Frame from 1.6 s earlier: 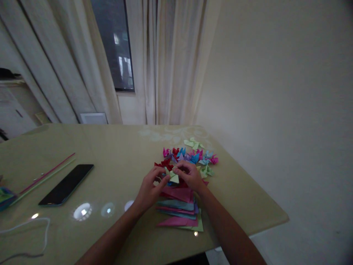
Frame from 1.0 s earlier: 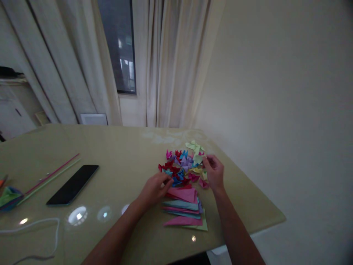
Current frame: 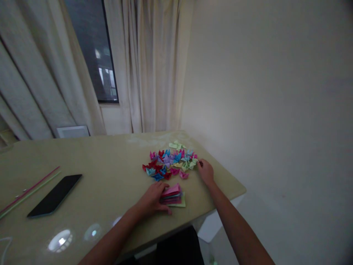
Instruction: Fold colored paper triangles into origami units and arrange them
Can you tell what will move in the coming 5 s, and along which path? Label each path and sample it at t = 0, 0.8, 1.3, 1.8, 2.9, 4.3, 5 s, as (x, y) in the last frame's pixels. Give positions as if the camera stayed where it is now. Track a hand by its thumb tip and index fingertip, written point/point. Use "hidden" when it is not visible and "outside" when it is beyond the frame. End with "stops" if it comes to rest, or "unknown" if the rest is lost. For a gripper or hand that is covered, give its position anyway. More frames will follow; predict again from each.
stack of colored paper triangles: (173, 196) (162, 177) (156, 186) (158, 178) (158, 183) (159, 203) (162, 163)
left hand: (173, 211)/(170, 190) (164, 185)/(161, 175) (161, 185)/(161, 180) (155, 183)/(158, 184) (159, 183)/(157, 192) (160, 206)/(157, 212) (159, 167)/(159, 167)
right hand: (198, 162)/(197, 162) (198, 160)/(198, 156) (153, 192)/(153, 166) (191, 162)/(186, 156) (172, 168)/(171, 172) (166, 174)/(175, 183) (189, 152)/(192, 161)

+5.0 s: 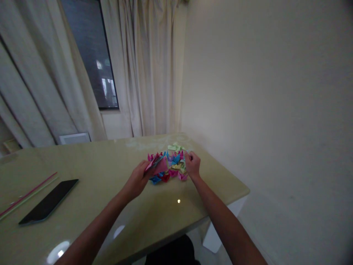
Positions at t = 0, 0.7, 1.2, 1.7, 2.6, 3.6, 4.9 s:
stack of colored paper triangles: (157, 164) (166, 142) (166, 134) hidden hidden hidden hidden
pile of colorful origami pieces: (172, 163) (172, 163) (172, 163) (172, 163) (163, 154) (164, 162) (164, 159)
left hand: (155, 168)/(155, 170) (170, 138)/(167, 148) (168, 127)/(167, 137) unknown
right hand: (186, 152)/(190, 162) (196, 155)/(199, 164) (199, 145)/(201, 154) (196, 148)/(196, 151) (163, 147)/(163, 143) (168, 173)/(162, 156) (172, 147)/(177, 141)

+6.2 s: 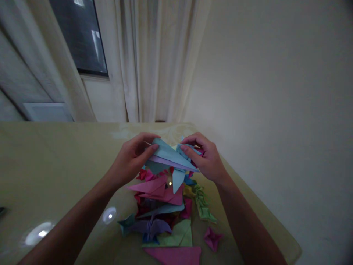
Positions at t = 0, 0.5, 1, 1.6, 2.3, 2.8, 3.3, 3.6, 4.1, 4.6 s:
pile of colorful origami pieces: (168, 184) (165, 193) (164, 185) (171, 163) (161, 186) (161, 183) (161, 184) (162, 186) (164, 174) (168, 156)
left hand: (160, 146)/(159, 140) (152, 161)/(154, 157) (163, 213)/(172, 177) (166, 159)/(166, 141) (161, 154)/(159, 141) (161, 173)/(155, 149) (165, 183)/(162, 151) (159, 209)/(165, 156) (161, 178)/(168, 156) (170, 159)/(165, 135)
right hand: (181, 147)/(181, 145) (178, 153)/(180, 152) unknown

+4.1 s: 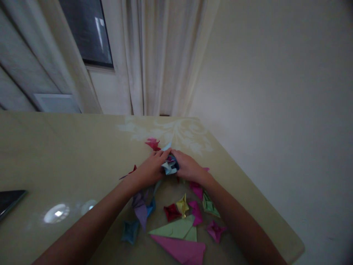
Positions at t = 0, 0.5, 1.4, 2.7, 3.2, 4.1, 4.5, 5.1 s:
pile of colorful origami pieces: (169, 168) (175, 152) (171, 181) (152, 182) (151, 171) (142, 186) (147, 168) (141, 166)
left hand: (166, 171)/(174, 151) (177, 155)/(173, 130) (172, 194)/(171, 156) (148, 238)/(146, 186) (148, 171)/(153, 150) (183, 233)/(184, 198) (142, 192)/(133, 157) (155, 181)/(149, 152)
right hand: (170, 173)/(166, 154) (177, 157)/(175, 140) (176, 188)/(168, 160) (166, 191)/(162, 152) (155, 170)/(147, 155) (196, 211)/(187, 173) (173, 182)/(173, 150) (154, 171)/(147, 170)

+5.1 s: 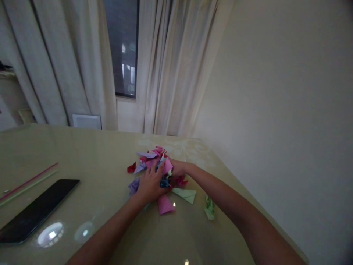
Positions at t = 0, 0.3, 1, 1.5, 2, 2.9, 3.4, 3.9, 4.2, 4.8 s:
pile of colorful origami pieces: (157, 172) (162, 173) (161, 179) (160, 175) (160, 172) (146, 178) (133, 182) (134, 186) (129, 189) (124, 194)
left hand: (168, 186)/(164, 161) (169, 175)/(169, 159) (163, 210)/(161, 177) (160, 200)/(157, 166) (161, 173)/(162, 159) (185, 218)/(188, 193) (160, 181)/(162, 177) (164, 200)/(167, 199) (157, 202)/(167, 194) (163, 214)/(162, 207)
right hand: (167, 178)/(161, 177) (170, 170)/(166, 166) (216, 230)/(197, 182) (179, 196)/(174, 163) (165, 176)/(166, 165) (149, 150)/(150, 148) (175, 155)/(176, 155) (174, 165)/(175, 157) (163, 163)/(158, 164) (163, 177)/(152, 181)

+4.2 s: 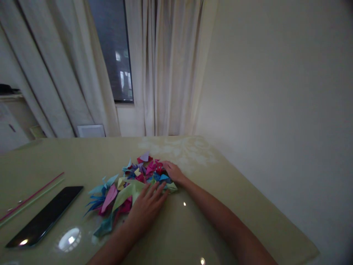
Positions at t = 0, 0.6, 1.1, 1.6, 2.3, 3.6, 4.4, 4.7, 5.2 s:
pile of colorful origami pieces: (130, 190) (124, 196) (118, 201) stops
small green origami unit: hidden (161, 190) (169, 193) (168, 195) (181, 192) (181, 195) stops
light blue paper triangle: hidden hidden hidden hidden (161, 200) (161, 200) (152, 198) (165, 204) (182, 184)
left hand: (157, 201)/(167, 193) (163, 212)/(163, 205) (172, 193)/(171, 177) (168, 197)/(169, 180) (150, 190)/(153, 181) (162, 200)/(160, 190) (153, 200)/(163, 189) (158, 196)/(153, 188) (161, 195)/(163, 191)
right hand: (162, 163)/(158, 164) (160, 176)/(151, 181) (174, 186)/(170, 185) (166, 195)/(170, 192) (181, 188)/(181, 189) (196, 173)/(194, 172) (196, 173)/(194, 173) (200, 174)/(198, 168) (184, 182)/(181, 182)

